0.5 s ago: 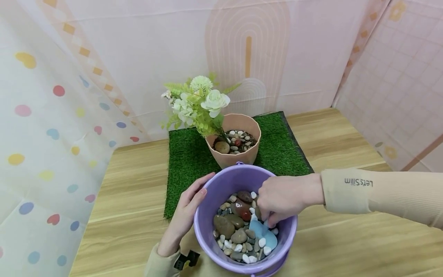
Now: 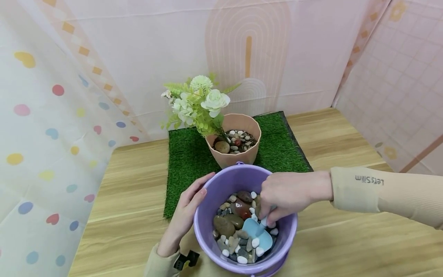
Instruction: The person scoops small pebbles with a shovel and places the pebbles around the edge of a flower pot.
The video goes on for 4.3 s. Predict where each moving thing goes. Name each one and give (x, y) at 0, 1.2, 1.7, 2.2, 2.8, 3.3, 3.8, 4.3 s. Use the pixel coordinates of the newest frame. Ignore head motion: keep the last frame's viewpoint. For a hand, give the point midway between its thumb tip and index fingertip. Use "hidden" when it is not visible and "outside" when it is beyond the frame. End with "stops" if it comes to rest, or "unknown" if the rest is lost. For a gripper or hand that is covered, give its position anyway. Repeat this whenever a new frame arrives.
light blue garden shovel: (257, 234) (250, 207) (256, 186) (261, 147) (262, 126) (262, 122) (259, 116) (259, 119)
scoopful of small mixed pebbles: (242, 243) (235, 213) (241, 190) (247, 147) (250, 128) (251, 125) (242, 140) hidden
right hand: (256, 226) (251, 198) (262, 179) (267, 144) (264, 125) (265, 121) (262, 115) (268, 120)

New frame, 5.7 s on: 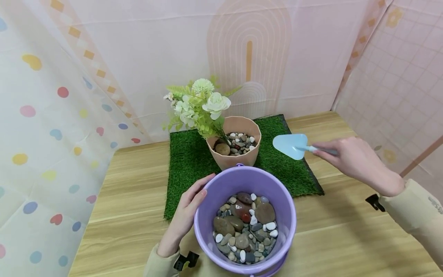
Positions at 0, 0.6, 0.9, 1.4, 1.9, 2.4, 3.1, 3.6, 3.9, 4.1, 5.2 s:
light blue garden shovel: (291, 145) (315, 175) (318, 182) (320, 189) (321, 188) (321, 197) stops
left hand: (201, 181) (201, 181) (201, 182) (201, 182) (201, 182) (189, 173) (189, 146) (199, 138) stops
right hand: (302, 149) (323, 179) (325, 188) (324, 206) (321, 215) (310, 188) (254, 131) (243, 127) stops

